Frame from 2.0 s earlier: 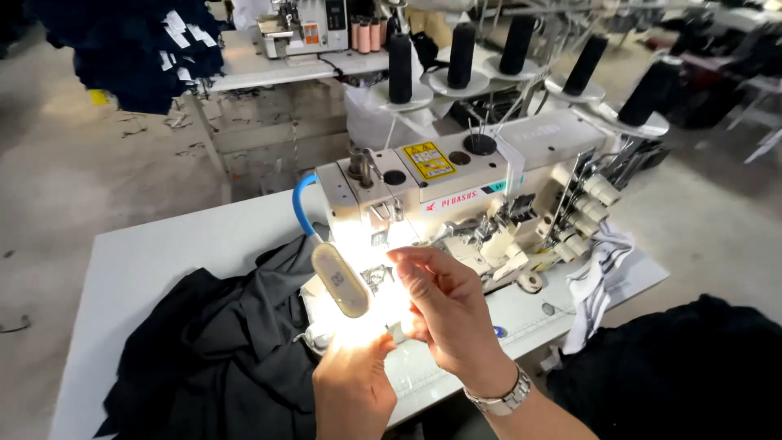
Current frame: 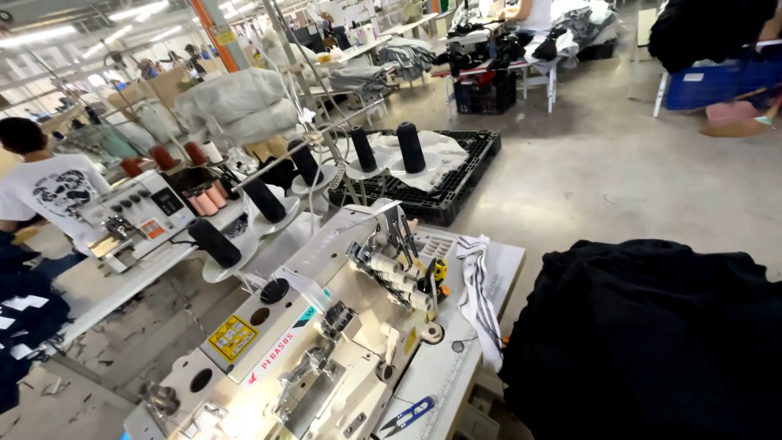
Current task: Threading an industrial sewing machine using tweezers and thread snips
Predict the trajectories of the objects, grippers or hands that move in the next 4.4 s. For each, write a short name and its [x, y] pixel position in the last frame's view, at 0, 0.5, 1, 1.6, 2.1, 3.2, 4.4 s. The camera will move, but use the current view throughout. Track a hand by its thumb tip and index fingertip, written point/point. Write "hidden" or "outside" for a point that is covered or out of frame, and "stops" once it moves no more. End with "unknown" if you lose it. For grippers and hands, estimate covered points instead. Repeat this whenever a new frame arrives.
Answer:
black sewing thread: hidden hidden hidden outside outside [281, 404] [332, 345]

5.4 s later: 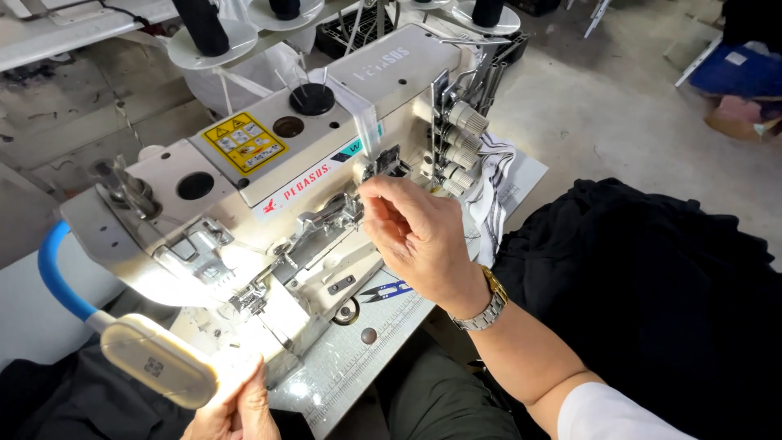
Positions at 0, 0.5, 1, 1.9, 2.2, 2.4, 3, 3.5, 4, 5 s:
black sewing thread: [358, 193] [287, 353] [259, 348] [306, 366] [386, 229] [368, 203] [367, 194] [372, 210] [388, 204] [299, 367]
left hand: [257, 358]/[250, 359] [269, 385]/[292, 401] [227, 399]/[225, 376] [268, 367]/[269, 361] [246, 373]/[245, 386] [242, 358]/[244, 370] [237, 348]/[236, 360] unknown
right hand: [376, 202]/[363, 196] [290, 365]/[271, 328] [281, 367]/[299, 383] [319, 376]/[318, 381] [391, 246]/[391, 246] [377, 215]/[373, 204] [384, 199]/[369, 193] [388, 218]/[378, 214] [396, 210]/[393, 204] [299, 364]/[325, 381]

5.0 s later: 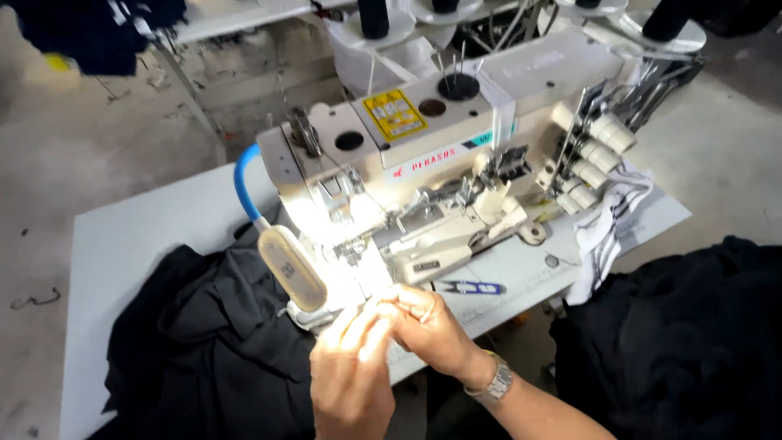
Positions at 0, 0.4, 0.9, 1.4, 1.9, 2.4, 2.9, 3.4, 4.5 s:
blue thread snips: [470, 287] [470, 287] [471, 280] [541, 277] [387, 318] [420, 315] [475, 280] stops
black sewing thread: [385, 303] [378, 289] [373, 284] [371, 277] [375, 277] [373, 285] [377, 315] [361, 301] [354, 249]
left hand: [386, 345]/[386, 321] [417, 318]/[419, 318] [381, 298]/[387, 295] [368, 283]/[374, 284] [370, 282]/[374, 281] [367, 288]/[372, 290] [370, 311]/[377, 317] [356, 289]/[361, 300] [324, 267]/[323, 263]
right hand: [384, 302]/[401, 325] [497, 323]/[484, 327] [485, 294]/[478, 283] [534, 284]/[528, 273] [399, 296]/[385, 327] [417, 281]/[414, 314] [470, 282]/[469, 273] [362, 308]/[359, 297] [364, 248]/[358, 250]

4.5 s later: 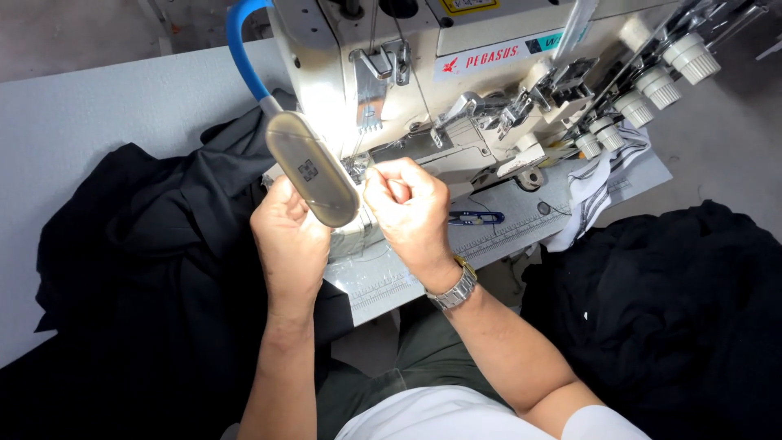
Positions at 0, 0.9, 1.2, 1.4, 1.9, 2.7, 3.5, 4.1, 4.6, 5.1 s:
left hand: [328, 189]/[329, 184] [329, 191]/[332, 184] [331, 194]/[330, 180] [333, 196]/[327, 182] [338, 197]/[329, 181] [346, 189]/[332, 181] [328, 180]/[327, 183] [346, 197]/[346, 198] [344, 197]/[347, 204] [316, 188]/[321, 203]
right hand: [375, 173]/[369, 174] [372, 172]/[367, 173] [371, 169]/[366, 174] [367, 169]/[365, 174] [365, 172]/[363, 175] [361, 168]/[358, 167] [361, 173]/[361, 168] [377, 178]/[368, 190] [365, 205]/[358, 206] [372, 184]/[364, 174]

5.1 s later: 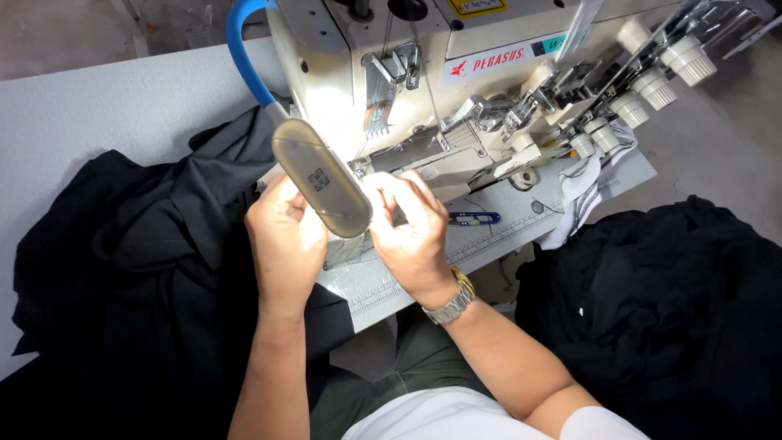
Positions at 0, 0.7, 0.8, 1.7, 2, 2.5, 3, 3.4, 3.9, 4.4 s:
left hand: [317, 193]/[323, 209] [316, 191]/[313, 210] [318, 189]/[318, 201] [323, 188]/[325, 186] [323, 187]/[325, 182] [328, 184]/[323, 200] [321, 185]/[320, 202] [329, 181]/[329, 197] [323, 179]/[328, 190] [344, 184]/[335, 186]
right hand: [375, 188]/[368, 178] [349, 186]/[359, 170] [345, 188]/[356, 171] [350, 181]/[355, 177] [349, 181]/[354, 186] [345, 187]/[354, 192] [341, 188]/[354, 180] [340, 192]/[356, 176] [344, 192]/[354, 175] [396, 175]/[383, 161]

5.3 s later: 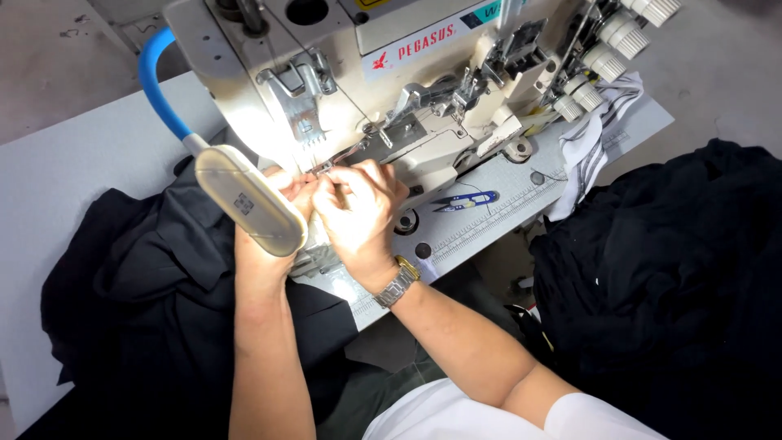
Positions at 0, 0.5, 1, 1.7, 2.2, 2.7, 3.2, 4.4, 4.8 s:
black sewing thread: [319, 177] [331, 186] [329, 175] [317, 190] [333, 197] [344, 193] [366, 188] [357, 202] [348, 212]
left hand: [325, 187]/[314, 180] [322, 191]/[314, 178] [321, 191]/[313, 180] [298, 206]/[295, 189] [303, 193]/[292, 186] [327, 200]/[319, 191] [360, 206]/[343, 176] [340, 177]/[329, 182] [315, 184]/[306, 186]
right hand: [324, 183]/[328, 183] [345, 193]/[348, 194] [340, 183]/[342, 178] [353, 188]/[353, 186] [372, 209]/[379, 209] [377, 187]/[385, 186] [362, 202]/[378, 213] [376, 221]/[364, 228] [371, 234]/[358, 234]

